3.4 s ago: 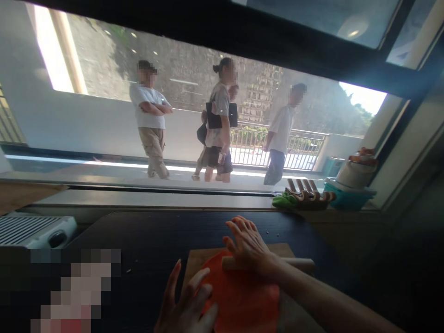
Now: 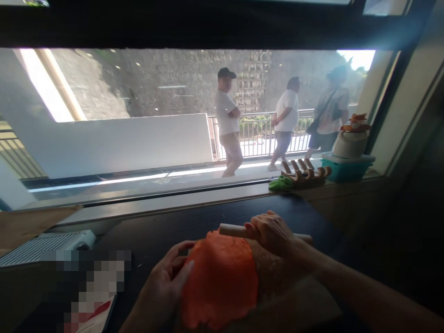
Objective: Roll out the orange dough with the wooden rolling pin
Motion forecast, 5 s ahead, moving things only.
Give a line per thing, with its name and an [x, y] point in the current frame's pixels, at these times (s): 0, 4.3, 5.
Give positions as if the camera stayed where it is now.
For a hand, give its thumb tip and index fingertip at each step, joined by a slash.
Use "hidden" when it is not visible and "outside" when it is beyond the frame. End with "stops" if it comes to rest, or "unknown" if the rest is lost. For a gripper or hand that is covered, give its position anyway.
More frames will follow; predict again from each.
orange dough sheet: [219, 279] hidden [225, 270]
wooden rolling pin: [266, 235] [252, 235] [270, 224]
right hand: [247, 223]/[256, 234] [212, 220]/[215, 212] [260, 211]/[264, 224]

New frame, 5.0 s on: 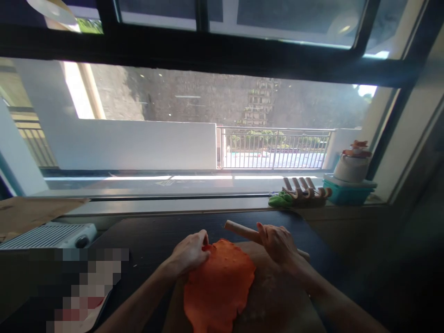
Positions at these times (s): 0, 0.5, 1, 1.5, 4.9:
orange dough sheet: [218, 283] [226, 284] [219, 293] [205, 293] [217, 291]
wooden rolling pin: [266, 240] [267, 249] [250, 272] [254, 271] [248, 253]
left hand: [205, 252]/[207, 248] [196, 273]/[201, 257] [193, 302]/[196, 296] [190, 303]/[193, 306] [181, 302]/[191, 305]
right hand: [258, 226]/[260, 239] [259, 235]/[260, 249] [219, 250]/[221, 252] [212, 254]/[213, 242] [202, 241]/[208, 230]

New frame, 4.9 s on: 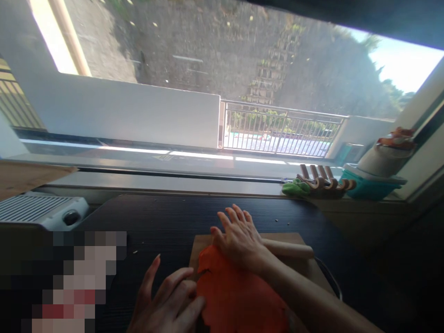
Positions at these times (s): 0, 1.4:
orange dough sheet: [236, 294] [239, 258]
wooden rolling pin: [266, 247] [288, 249]
left hand: [194, 307]/[205, 307] [212, 262]/[208, 230]
right hand: [213, 230]/[218, 216] [273, 232]/[275, 248]

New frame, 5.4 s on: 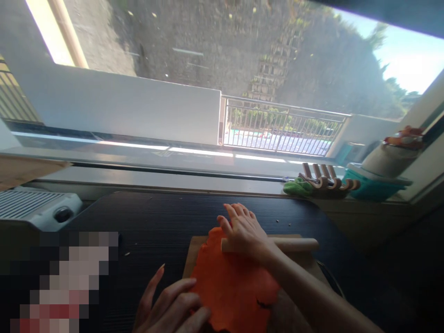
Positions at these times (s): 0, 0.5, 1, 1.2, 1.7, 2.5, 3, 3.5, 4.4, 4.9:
orange dough sheet: hidden hidden [232, 284] [233, 283] [235, 277] [216, 304] [226, 301] [224, 283] [218, 280] [218, 280]
wooden rolling pin: [270, 245] [272, 253] [271, 245] [269, 243] [269, 240] [271, 278] [271, 264] [253, 259] [247, 254] [248, 254]
right hand: [220, 219]/[225, 206] [216, 226]/[222, 211] [218, 224]/[224, 209] [220, 220]/[225, 207] [233, 211]/[236, 223] [219, 252]/[222, 257] [212, 256]/[212, 235] [222, 256]/[216, 232] [224, 252]/[221, 231] [226, 252]/[222, 230]

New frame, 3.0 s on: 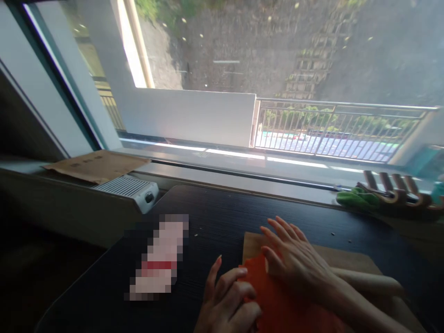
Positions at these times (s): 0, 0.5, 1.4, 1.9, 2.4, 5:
orange dough sheet: [277, 301] [271, 282] [266, 279] [266, 279] [266, 279] hidden
wooden rolling pin: [334, 277] [308, 266] [300, 260] [300, 260] [307, 263] [333, 279]
left hand: [251, 305]/[257, 316] [251, 296]/[254, 303] [139, 240]/[159, 236] [105, 309]/[147, 285] [209, 298]/[224, 284] unknown
right hand: [266, 252]/[262, 233] [272, 255]/[264, 231] [274, 252]/[269, 231] [275, 253]/[269, 231] [274, 248]/[269, 232] [280, 233]/[275, 226]

